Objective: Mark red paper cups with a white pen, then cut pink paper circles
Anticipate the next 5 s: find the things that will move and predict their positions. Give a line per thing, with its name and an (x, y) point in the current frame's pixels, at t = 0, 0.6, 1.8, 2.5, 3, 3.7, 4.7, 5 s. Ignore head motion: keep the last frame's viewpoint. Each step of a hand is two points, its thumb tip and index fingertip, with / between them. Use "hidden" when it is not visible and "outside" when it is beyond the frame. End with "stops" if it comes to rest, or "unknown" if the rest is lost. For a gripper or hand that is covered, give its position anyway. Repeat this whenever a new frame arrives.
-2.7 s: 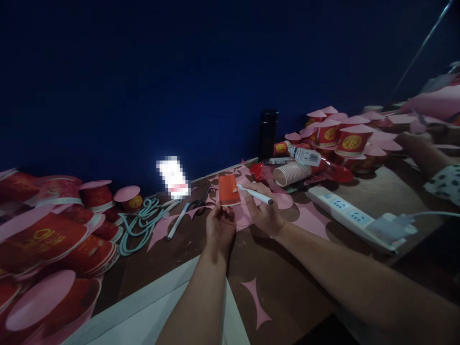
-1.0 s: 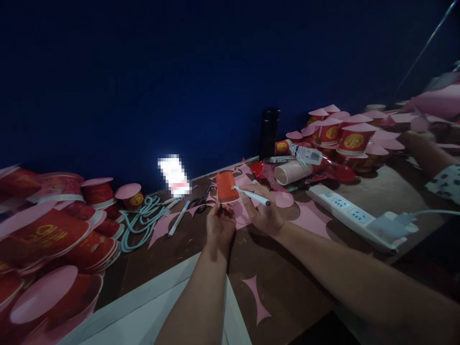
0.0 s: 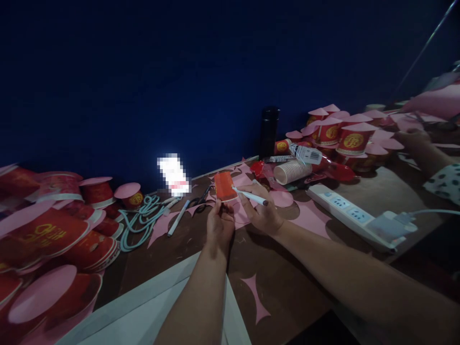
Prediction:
red paper cup: (224, 186) (219, 184) (237, 190) (247, 182) (230, 198) (184, 224) (171, 226) (163, 229)
white pen with dark end: (251, 196) (250, 200) (263, 183) (270, 176) (257, 192) (222, 226) (180, 235) (180, 235)
left hand: (221, 201)/(219, 199) (224, 198)/(224, 197) (232, 194)/(239, 191) (217, 200)/(213, 195) (237, 212)/(223, 196) (197, 232)/(179, 223) (174, 232)/(150, 222) (163, 228)/(111, 221)
right hand: (242, 198)/(237, 189) (241, 199)/(234, 190) (244, 188)/(250, 172) (248, 183)/(261, 166) (240, 201)/(241, 179) (219, 229)/(209, 216) (195, 211)/(194, 207) (199, 192)/(205, 189)

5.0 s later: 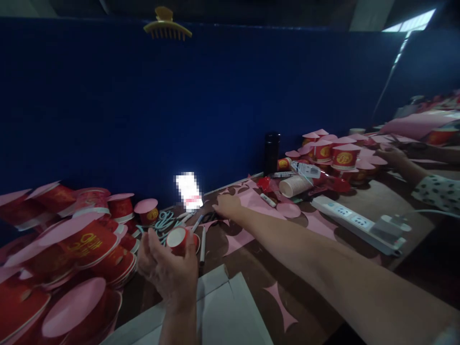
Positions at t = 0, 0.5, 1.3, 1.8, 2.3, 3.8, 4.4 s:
white pen with dark end: (203, 245) (203, 244) (203, 241) (204, 236) (216, 233) (252, 208) (252, 211)
black-handled scissors: (210, 215) (206, 215) (239, 200) (253, 214) (255, 221) stops
left hand: (191, 235)/(150, 228) (208, 241)/(205, 226) (229, 249)/(231, 245) (213, 241)/(211, 234) (217, 237)/(215, 233) (227, 222)/(224, 220) (200, 244)/(191, 244)
right hand: (214, 206)/(218, 203) (205, 217)/(211, 203) (244, 191)/(243, 197) (255, 204)/(250, 207) (255, 208)/(254, 201) (255, 211)/(247, 202) (253, 214)/(246, 205)

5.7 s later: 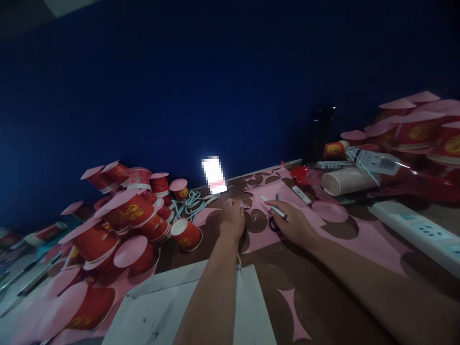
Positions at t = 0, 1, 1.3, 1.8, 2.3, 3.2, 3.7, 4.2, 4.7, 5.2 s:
white pen with dark end: (274, 208) (285, 203) (310, 187) (290, 196) (303, 191) (308, 184) (286, 201) (290, 197) (295, 193) (322, 178)
black-handled scissors: (275, 219) (275, 219) (275, 219) (275, 219) (275, 219) (275, 219) (282, 215) (291, 221) (290, 210) (312, 192)
pink paper sheet with cutouts: (261, 213) (261, 213) (261, 213) (261, 213) (261, 213) (261, 213) (261, 213) (261, 213) (274, 208) (281, 211)
left hand: (242, 207)/(242, 204) (230, 206)/(231, 197) (254, 210)/(256, 204) (290, 234)/(278, 212) (283, 234)/(275, 217) (289, 243)/(274, 212) (293, 243)/(282, 214) (295, 246)/(289, 232) (281, 237)/(282, 240) (282, 237)/(283, 239)
right hand: (274, 210)/(266, 203) (280, 205)/(275, 195) (305, 191)/(306, 177) (286, 200)/(282, 185) (302, 195)/(298, 182) (310, 190)/(305, 173) (278, 220)/(281, 208) (296, 230)/(293, 213) (298, 223)/(287, 206) (320, 203)/(311, 188)

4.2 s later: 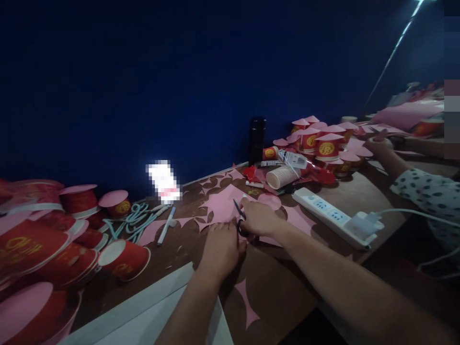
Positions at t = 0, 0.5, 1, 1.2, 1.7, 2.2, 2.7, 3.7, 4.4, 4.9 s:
white pen with dark end: (239, 195) (242, 191) (261, 176) (263, 175) (264, 175) (247, 190) (234, 195) (225, 211) stops
black-handled scissors: (241, 217) (240, 206) (256, 188) (258, 190) (257, 192) (247, 194) (248, 198) (250, 206) stops
pink paper sheet with cutouts: (224, 207) (225, 206) (231, 207) (224, 203) (206, 190) (223, 202) (217, 201) (214, 208) stops
flat white cardboard box: (155, 314) (155, 314) (155, 314) (155, 314) (155, 314) (155, 314) (155, 314) outside outside outside
left hand: (244, 238)/(239, 227) (233, 233)/(234, 235) (233, 233)/(235, 235) (219, 224)/(220, 227) (199, 216)/(202, 205) (214, 220)/(220, 214) (226, 229)/(233, 225) (199, 248)/(200, 254) (199, 292)/(198, 301) (204, 233)/(203, 230)
right hand: (245, 223)/(242, 209) (247, 217)/(238, 204) (262, 196)/(255, 185) (264, 193)/(256, 183) (264, 187)/(257, 179) (245, 201)/(239, 195) (234, 208)/(226, 200) (228, 219)/(220, 218) stops

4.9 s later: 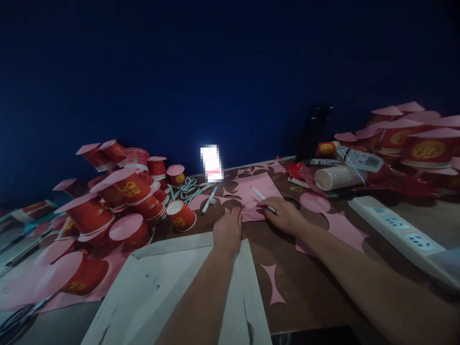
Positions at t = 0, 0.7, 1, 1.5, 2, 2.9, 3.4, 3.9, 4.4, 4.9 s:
red paper cup: (181, 216) (181, 216) (181, 216) (181, 216) (181, 216) (181, 216) (175, 212) (169, 209) (180, 207) (177, 206)
white pen with bluish cap: (209, 199) (209, 199) (209, 193) (208, 184) (216, 180) (232, 182) (220, 193) stops
flat white cardboard box: (180, 292) (197, 254) stops
left hand: (241, 214)/(240, 211) (231, 191)/(228, 182) (215, 186)/(207, 180) (218, 188)/(210, 185) (218, 185)/(217, 180) (220, 191)/(219, 180) unknown
right hand: (264, 208)/(257, 207) (263, 204)/(256, 195) (264, 205)/(255, 201) stops

